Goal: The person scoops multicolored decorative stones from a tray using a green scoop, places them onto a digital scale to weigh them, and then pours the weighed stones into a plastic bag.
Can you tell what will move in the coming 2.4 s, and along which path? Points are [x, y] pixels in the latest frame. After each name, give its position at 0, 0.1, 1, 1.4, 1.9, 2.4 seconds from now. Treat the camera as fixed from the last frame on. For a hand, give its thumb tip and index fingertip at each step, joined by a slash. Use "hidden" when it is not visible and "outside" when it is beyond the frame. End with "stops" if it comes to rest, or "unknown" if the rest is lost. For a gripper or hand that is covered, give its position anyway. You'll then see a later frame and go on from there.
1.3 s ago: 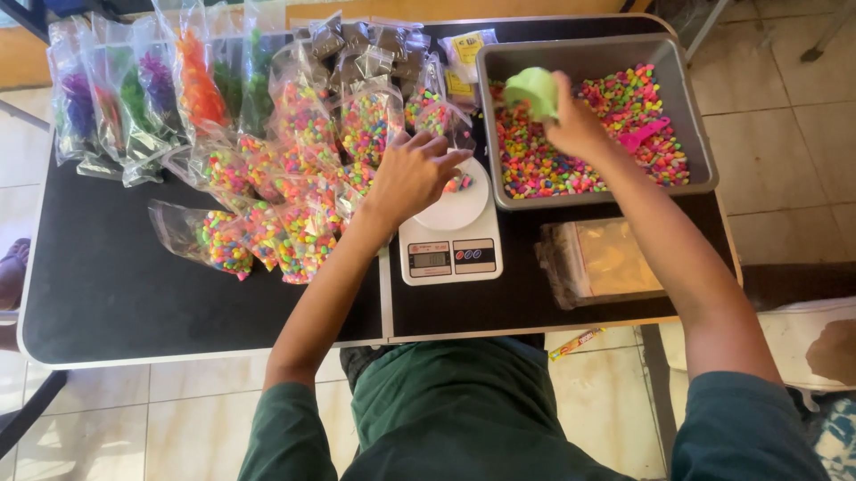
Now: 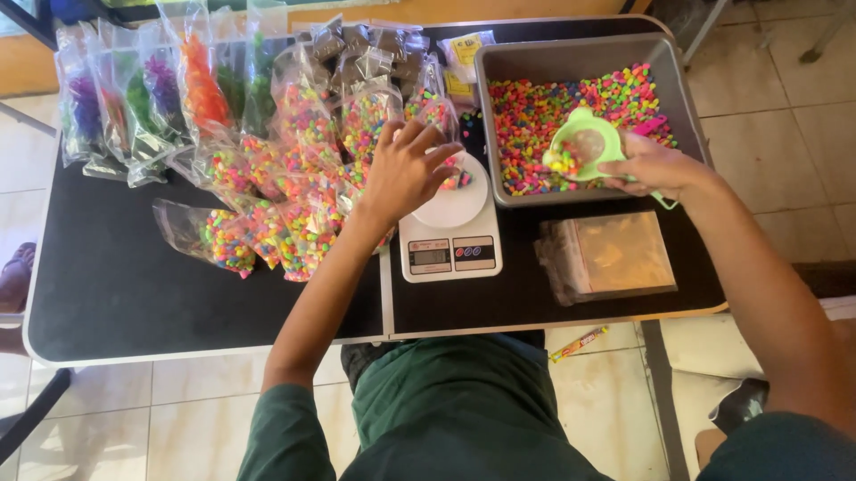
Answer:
green plastic scoop: [586, 144] [588, 128] [472, 94] stops
scoopful of multicolored stones: [560, 162] [567, 141] [473, 98] [464, 107] [461, 113] [462, 116]
left hand: [461, 170]/[458, 149] [461, 170]/[456, 150] [447, 161]/[474, 151] [448, 154]/[467, 153] stops
right hand: [598, 168]/[592, 148] [596, 154]/[588, 136] [476, 135]/[492, 79] stops

